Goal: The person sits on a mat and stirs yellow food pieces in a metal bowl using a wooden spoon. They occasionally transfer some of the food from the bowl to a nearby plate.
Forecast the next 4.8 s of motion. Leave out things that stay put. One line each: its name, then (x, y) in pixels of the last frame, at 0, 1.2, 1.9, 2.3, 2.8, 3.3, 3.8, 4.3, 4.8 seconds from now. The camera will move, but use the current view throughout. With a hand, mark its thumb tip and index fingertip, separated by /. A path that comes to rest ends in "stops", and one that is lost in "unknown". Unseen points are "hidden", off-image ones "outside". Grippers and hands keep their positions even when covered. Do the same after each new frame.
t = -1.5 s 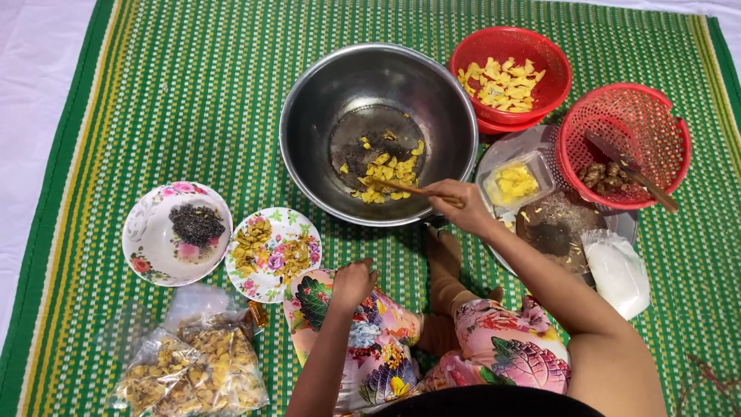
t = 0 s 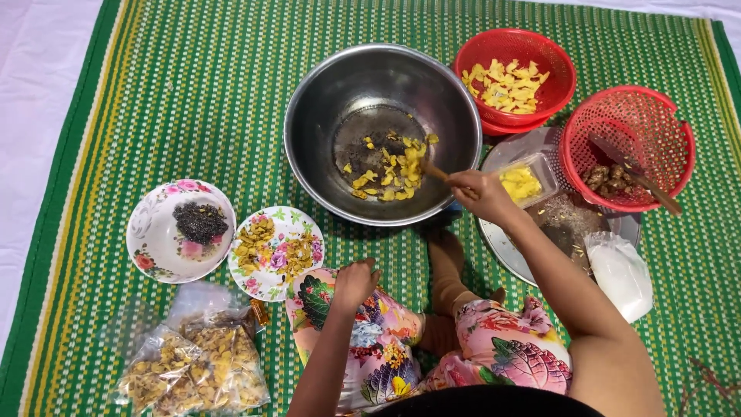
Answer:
wooden chopsticks: (445, 177) (429, 192) (426, 195) (434, 193) (444, 171) (403, 191) (443, 173) (458, 160) (435, 191)
right hand: (455, 190)/(448, 184) (439, 197)/(432, 193) (439, 200)/(430, 200) (444, 200)/(430, 197) (450, 181)/(443, 173) (411, 198)/(401, 195) (450, 182)/(442, 175) (468, 169)/(461, 164) (449, 192)/(442, 186)

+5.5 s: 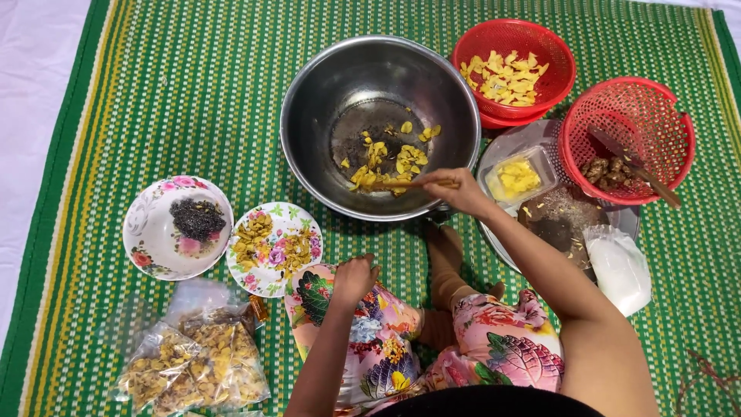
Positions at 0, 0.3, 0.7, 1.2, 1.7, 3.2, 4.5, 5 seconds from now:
wooden chopsticks: (412, 184) (427, 145) (423, 175) (455, 142) (445, 173) (441, 146) (410, 193) (412, 193)
right hand: (426, 189)/(418, 183) (442, 156)/(438, 151) (440, 178)/(432, 172) (464, 151)/(460, 143) (459, 175)/(454, 170) (447, 154)/(441, 147) (415, 199)/(405, 194) (424, 199)/(416, 198)

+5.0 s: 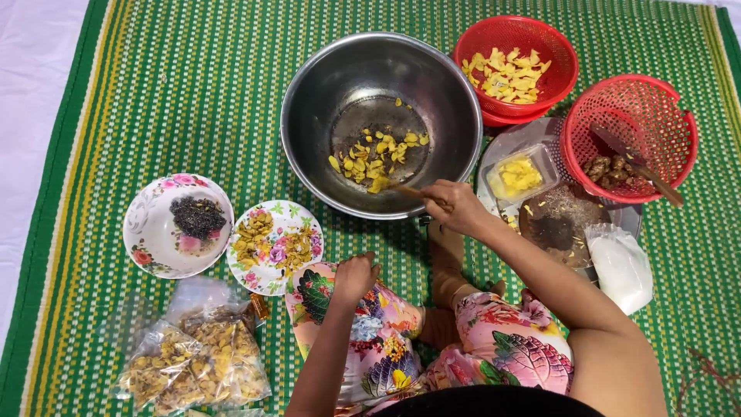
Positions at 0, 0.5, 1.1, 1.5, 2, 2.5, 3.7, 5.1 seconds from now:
wooden chopsticks: (416, 193) (449, 156) (440, 165) (420, 187) (423, 181) (421, 152) (420, 172) (418, 168)
right hand: (427, 199)/(420, 198) (455, 169)/(448, 162) (452, 173)/(448, 173) (432, 193)/(429, 191) (434, 190)/(429, 187) (427, 157)/(423, 151) (425, 179)/(421, 175) (421, 183)/(415, 177)

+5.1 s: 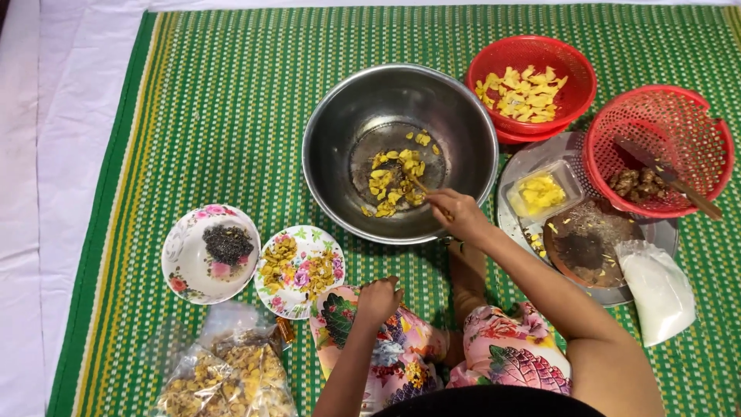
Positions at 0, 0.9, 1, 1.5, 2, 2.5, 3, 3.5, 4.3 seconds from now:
wooden chopsticks: (428, 193) (452, 196) (454, 200) (459, 161) (439, 188) (438, 184) (455, 172) (450, 199) (449, 188)
right hand: (433, 208)/(426, 202) (466, 208)/(458, 204) (469, 207)/(458, 205) (469, 170)/(464, 163) (449, 197)/(440, 190) (451, 190)/(445, 185) (468, 179)/(463, 173) (467, 200)/(461, 194) (461, 194)/(454, 192)

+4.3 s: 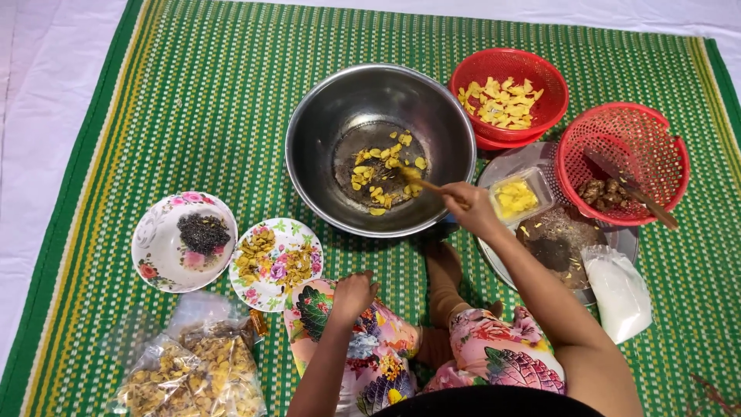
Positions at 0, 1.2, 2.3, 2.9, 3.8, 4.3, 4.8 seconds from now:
wooden chopsticks: (435, 189) (415, 177) (402, 193) (422, 191) (449, 190) (422, 203) (445, 156)
right hand: (446, 196)/(440, 193) (426, 189)/(420, 184) (418, 198)/(414, 194) (438, 195)/(430, 191) (458, 191)/(454, 187) (435, 207)/(429, 203) (448, 167)/(447, 160)

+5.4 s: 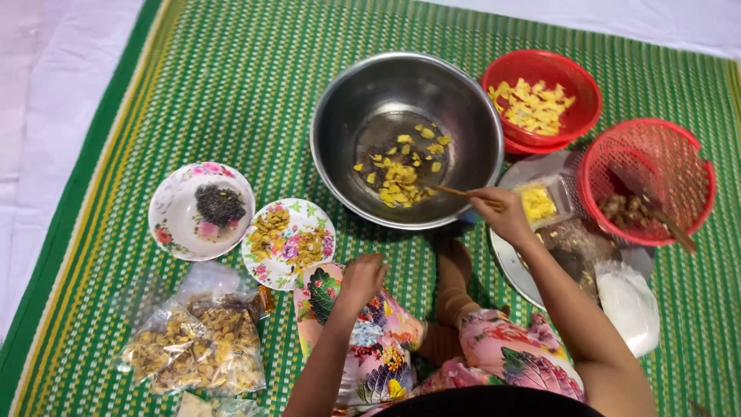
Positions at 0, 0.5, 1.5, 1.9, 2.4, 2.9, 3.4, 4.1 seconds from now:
wooden chopsticks: (459, 193) (489, 204) (479, 236) (513, 227) (587, 368) (531, 316) (453, 280) (406, 282)
small floral plate with food: (288, 243) (288, 243) (273, 279) (251, 296) (326, 305) (416, 278) (355, 253) (335, 243)
left hand: (381, 267)/(379, 257) (285, 283)/(287, 279) (275, 310)/(276, 312) (253, 330)/(253, 331) (299, 348)/(290, 321) (371, 311)/(360, 286) (335, 288)/(323, 269) (327, 285)/(310, 266)
right hand: (473, 200)/(470, 193) (511, 217)/(508, 204) (505, 244)/(501, 233) (557, 240)/(550, 229) outside/(651, 406) (569, 347)/(563, 339) (482, 300)/(475, 295) (437, 288)/(433, 285)

